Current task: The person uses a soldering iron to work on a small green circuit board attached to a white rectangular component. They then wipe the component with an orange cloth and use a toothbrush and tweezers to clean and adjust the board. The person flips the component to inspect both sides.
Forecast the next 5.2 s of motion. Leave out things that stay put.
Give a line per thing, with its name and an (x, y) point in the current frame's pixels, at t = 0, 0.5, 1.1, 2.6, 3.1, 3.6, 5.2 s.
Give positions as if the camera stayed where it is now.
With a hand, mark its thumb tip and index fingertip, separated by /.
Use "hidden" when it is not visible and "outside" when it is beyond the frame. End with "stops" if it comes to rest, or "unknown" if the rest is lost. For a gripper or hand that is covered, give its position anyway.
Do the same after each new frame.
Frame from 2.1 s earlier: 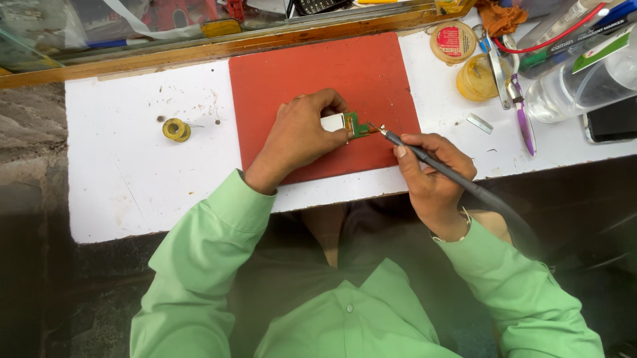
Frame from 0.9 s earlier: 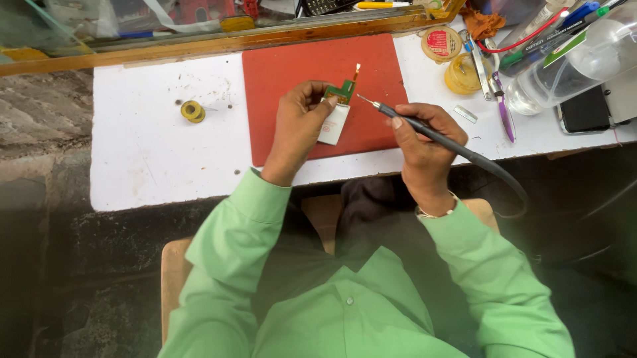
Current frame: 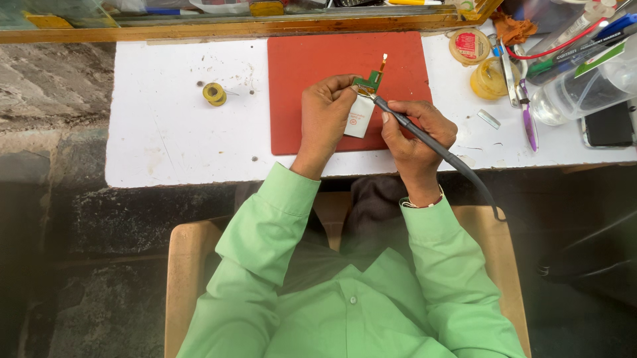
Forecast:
white display module with green circuit board: (361, 106) (358, 106) (360, 106) (358, 101) (355, 100) (354, 100) (347, 104)
black soldering iron: (413, 129) (407, 128) (411, 128) (411, 126) (413, 125) (419, 124) (478, 135)
right hand: (388, 111)/(394, 104) (379, 111)/(387, 103) (384, 111)/(390, 103) (385, 109)/(392, 99) (388, 107)/(395, 99) (396, 107)/(401, 100) (457, 119)/(467, 111)

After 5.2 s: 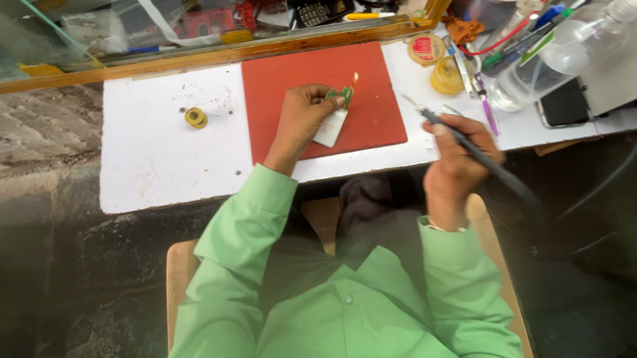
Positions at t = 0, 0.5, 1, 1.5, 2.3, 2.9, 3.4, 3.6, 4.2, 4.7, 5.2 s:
white display module with green circuit board: (333, 117) (314, 117) (300, 120) (296, 126) (300, 125) (303, 122) (300, 119) (300, 119) (291, 110) stops
black soldering iron: (460, 139) (581, 120) outside outside hidden hidden hidden hidden hidden hidden hidden
orange cloth: (462, 29) (462, 29) (462, 29) (462, 29) (462, 29) (442, 18) (442, 19) (439, 18) (352, 113) (311, 132) (313, 149)
left hand: (340, 100)/(341, 98) (325, 130)/(321, 99) (303, 145)/(302, 106) (297, 141)/(297, 107) (302, 140)/(304, 114) (304, 142)/(299, 106) (302, 134)/(300, 102) (301, 134)/(299, 102) (292, 121)/(286, 90) (299, 128)/(302, 127) (303, 136)/(301, 124)

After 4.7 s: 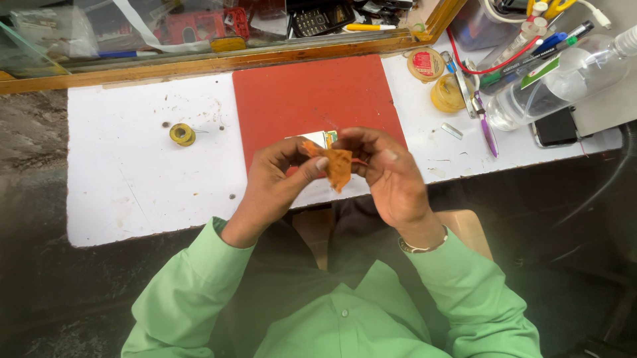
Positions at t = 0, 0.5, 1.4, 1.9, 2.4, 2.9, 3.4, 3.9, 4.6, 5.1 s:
orange cloth: (335, 166) (342, 187) outside outside (531, 99) (391, 154) (341, 140) (341, 140) (344, 142) (340, 133)
left hand: (323, 163)/(324, 159) (332, 175)/(331, 163) (324, 163)/(318, 133) (319, 162)/(318, 139) (320, 161)/(318, 139) (322, 160)/(321, 142) (323, 159)/(327, 141) stops
right hand: (368, 159)/(348, 142) (346, 177)/(348, 167) outside (609, 25)/(612, 23) unknown

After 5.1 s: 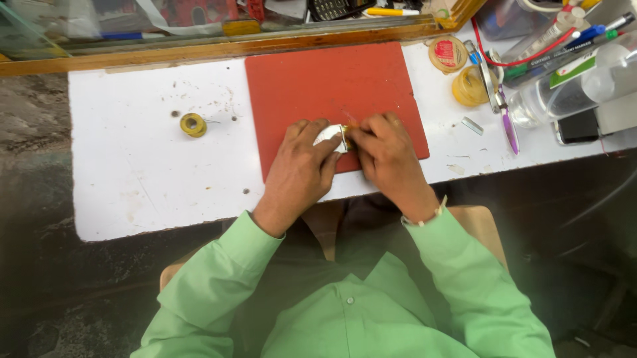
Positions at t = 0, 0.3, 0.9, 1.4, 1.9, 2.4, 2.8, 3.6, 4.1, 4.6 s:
orange cloth: (352, 127) (351, 123) (352, 125) (355, 133) (355, 133) (350, 122) (356, 134) (358, 139) (353, 122) (361, 136)

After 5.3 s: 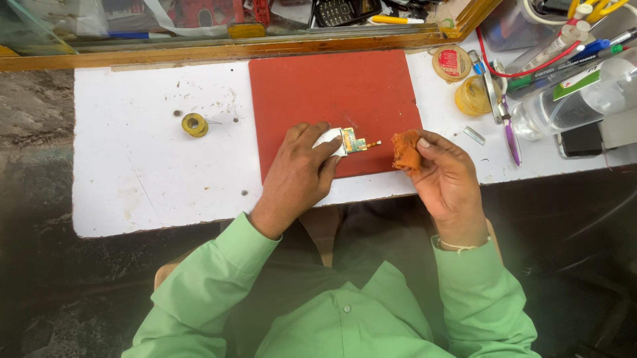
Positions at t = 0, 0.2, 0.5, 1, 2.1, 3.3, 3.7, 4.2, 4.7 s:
orange cloth: (406, 150) (404, 154) (405, 149) (373, 159) (351, 136) (353, 140) (356, 152) (445, 139) outside
left hand: (335, 159)/(339, 141) (335, 159)/(339, 140) (334, 160)/(339, 139) (357, 178)/(354, 147) (336, 158)/(339, 147) (335, 159)/(341, 148) (336, 160)/(341, 149) stops
right hand: (426, 146)/(416, 135) (425, 147)/(414, 137) (424, 146)/(417, 131) (390, 153)/(394, 141) (355, 149)/(351, 139) (361, 153)/(353, 138) (368, 161)/(358, 148) (469, 135)/(461, 122) outside

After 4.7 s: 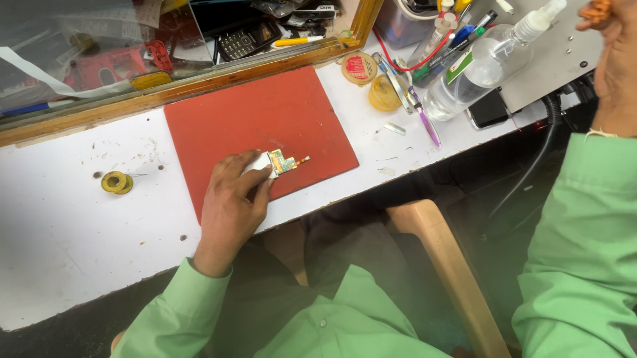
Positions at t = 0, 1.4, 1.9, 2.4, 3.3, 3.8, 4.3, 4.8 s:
orange cloth: (596, 13) hidden (314, 157) (293, 169) (288, 153) (288, 153) (298, 167) (287, 153)

